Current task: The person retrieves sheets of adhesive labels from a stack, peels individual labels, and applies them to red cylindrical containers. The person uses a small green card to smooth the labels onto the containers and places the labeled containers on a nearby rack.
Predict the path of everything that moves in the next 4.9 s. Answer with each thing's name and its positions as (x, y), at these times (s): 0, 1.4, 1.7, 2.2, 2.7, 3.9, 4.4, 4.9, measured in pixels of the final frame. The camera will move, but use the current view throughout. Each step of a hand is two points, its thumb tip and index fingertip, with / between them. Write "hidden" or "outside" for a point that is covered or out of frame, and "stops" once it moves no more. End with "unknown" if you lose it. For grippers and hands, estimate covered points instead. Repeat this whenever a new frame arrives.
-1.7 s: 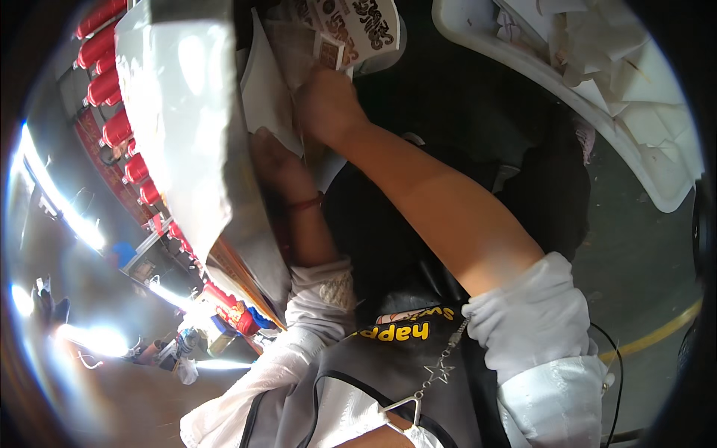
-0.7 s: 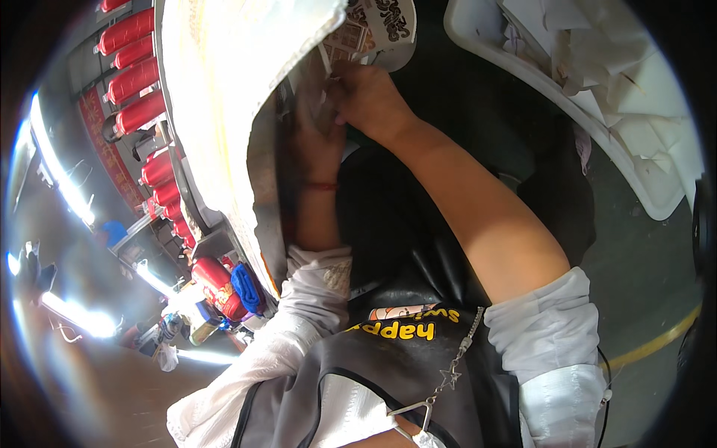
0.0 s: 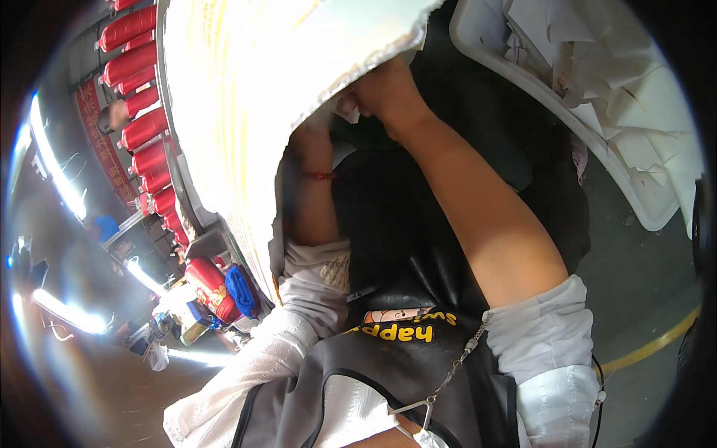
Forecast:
narrow stack of label sheets with square gold seals: (348, 108) hidden hidden hidden (453, 51) (600, 178) (588, 248) (594, 303)
left hand: (312, 86)/(306, 80) (324, 90)/(308, 81) (292, 101)/(292, 94) (276, 105)/(278, 97) (324, 87)/(310, 94) (489, 127)/(485, 67) (570, 259)/(578, 200) (544, 408)/(592, 329)
right hand: (345, 70)/(344, 72) (330, 76)/(332, 41) (299, 85)/(319, 50) (288, 76)/(294, 63) (447, 48)/(445, 44) (635, 305)/(651, 270) (614, 344)/(626, 277) (587, 326)/(579, 282)

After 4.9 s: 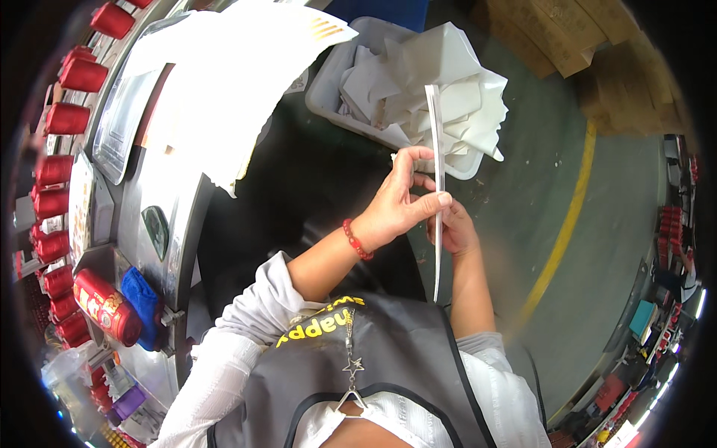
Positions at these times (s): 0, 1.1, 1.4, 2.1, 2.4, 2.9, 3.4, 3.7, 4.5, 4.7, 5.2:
narrow stack of label sheets with square gold seals: (438, 185) (507, 132) (539, 143) outside outside outside outside hidden hidden hidden hidden
left hand: (449, 199)/(433, 157) (389, 208)/(398, 187) (361, 209)/(370, 195) (362, 224)/(372, 208) (324, 222)/(337, 207) (310, 215)/(318, 204) (306, 184)/(308, 184) (252, 158)/(251, 157) (230, 111)/(219, 111) (221, 104)/(212, 107) (238, 112)/(222, 110)
right hand: (447, 208)/(425, 198) (495, 152)/(485, 149) (534, 164)/(524, 160) (505, 13)/(491, 12) outside outside (391, 86)/(386, 85) (333, 105)/(328, 110) (287, 88)/(287, 86) (279, 92)/(276, 95) (254, 98)/(250, 91)

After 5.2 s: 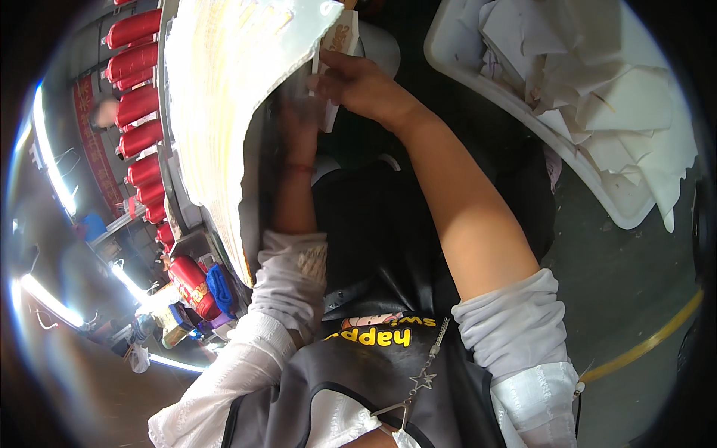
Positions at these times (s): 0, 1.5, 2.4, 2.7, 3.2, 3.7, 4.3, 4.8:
left hand: (314, 88)/(298, 82) (269, 123)/(258, 122) (289, 140)/(268, 141) (298, 152)/(277, 144) (277, 164)/(277, 163) (284, 165)/(276, 160) (275, 169)/(272, 167) (271, 166)/(265, 165)
right hand: (313, 84)/(318, 63) (335, 19)/(330, 35) (342, 19)/(333, 39) (351, 18)/(344, 35) stops

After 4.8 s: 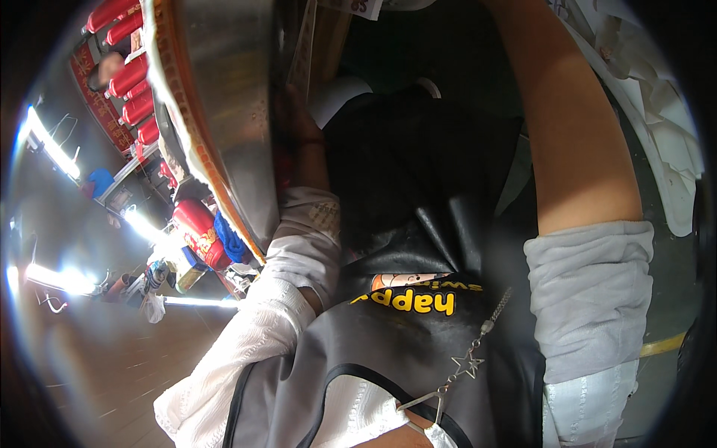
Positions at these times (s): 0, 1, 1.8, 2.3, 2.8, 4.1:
wide stack of label sheets with gold characters and red dots: hidden (321, 54) (348, 75) (478, 155) (563, 239) hidden
left hand: (290, 86)/(283, 85) (317, 109)/(315, 110) (311, 59)/(305, 45) (324, 86)/(346, 69) (478, 166)/(502, 140) (454, 153)/(504, 164)
right hand: outside (308, 82)/(327, 58) (337, 80)/(335, 55) (544, 250)/(538, 199) (597, 331)/(613, 292) unknown

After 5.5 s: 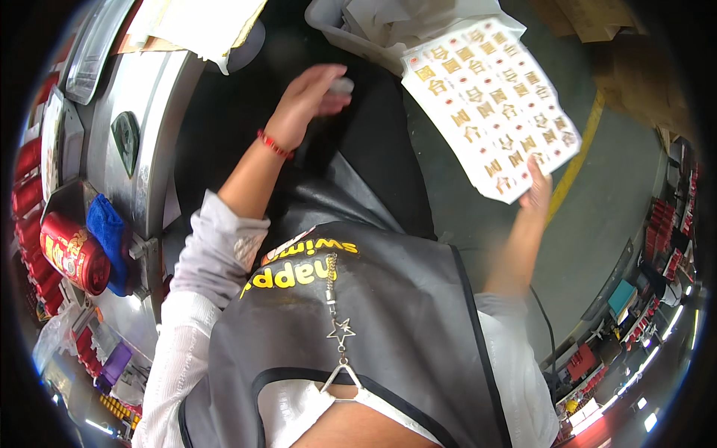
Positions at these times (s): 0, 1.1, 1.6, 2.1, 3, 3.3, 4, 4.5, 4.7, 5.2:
wide stack of label sheets with gold characters and red dots: (491, 108) (509, 78) (460, 129) (637, 117) (475, 97) (391, 133) (392, 118) (379, 114) (385, 115) (390, 115)
left hand: (330, 67)/(346, 68) (499, 124)/(511, 108) (407, 164)/(419, 130) (398, 151)/(414, 138) (403, 78)/(412, 61) (334, 123)/(330, 100) (459, 150)/(414, 129) (431, 151)/(419, 123) (421, 144)/(421, 123) (433, 151)/(423, 129)
right hand: (529, 158)/(528, 147) (569, 143)/(560, 119) (481, 151)/(489, 146) (629, 137)/(626, 123) (540, 140)/(536, 122) (457, 137)/(454, 126) (449, 136)/(430, 113) (427, 130)/(426, 101) (440, 139)/(433, 108) (448, 146)/(457, 106)

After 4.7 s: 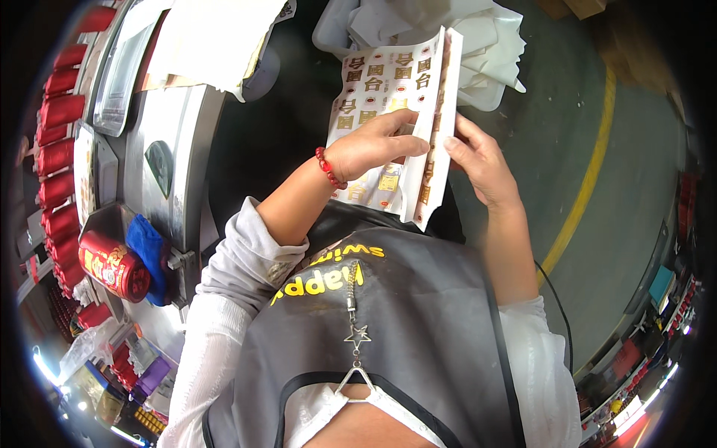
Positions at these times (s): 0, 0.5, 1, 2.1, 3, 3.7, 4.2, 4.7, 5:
left hand: (428, 144)/(428, 126) (441, 149)/(432, 131) (439, 144)/(427, 130) (452, 155)/(429, 139) (456, 158)/(428, 139) (454, 156)/(428, 140) stops
right hand: (446, 137)/(437, 110) (456, 143)/(459, 103) (464, 144)/(476, 98) (460, 138)/(447, 114) (459, 137)/(446, 118) (460, 137)/(446, 119) (460, 142)/(446, 119) (458, 197)/(460, 123) (457, 192)/(460, 123)

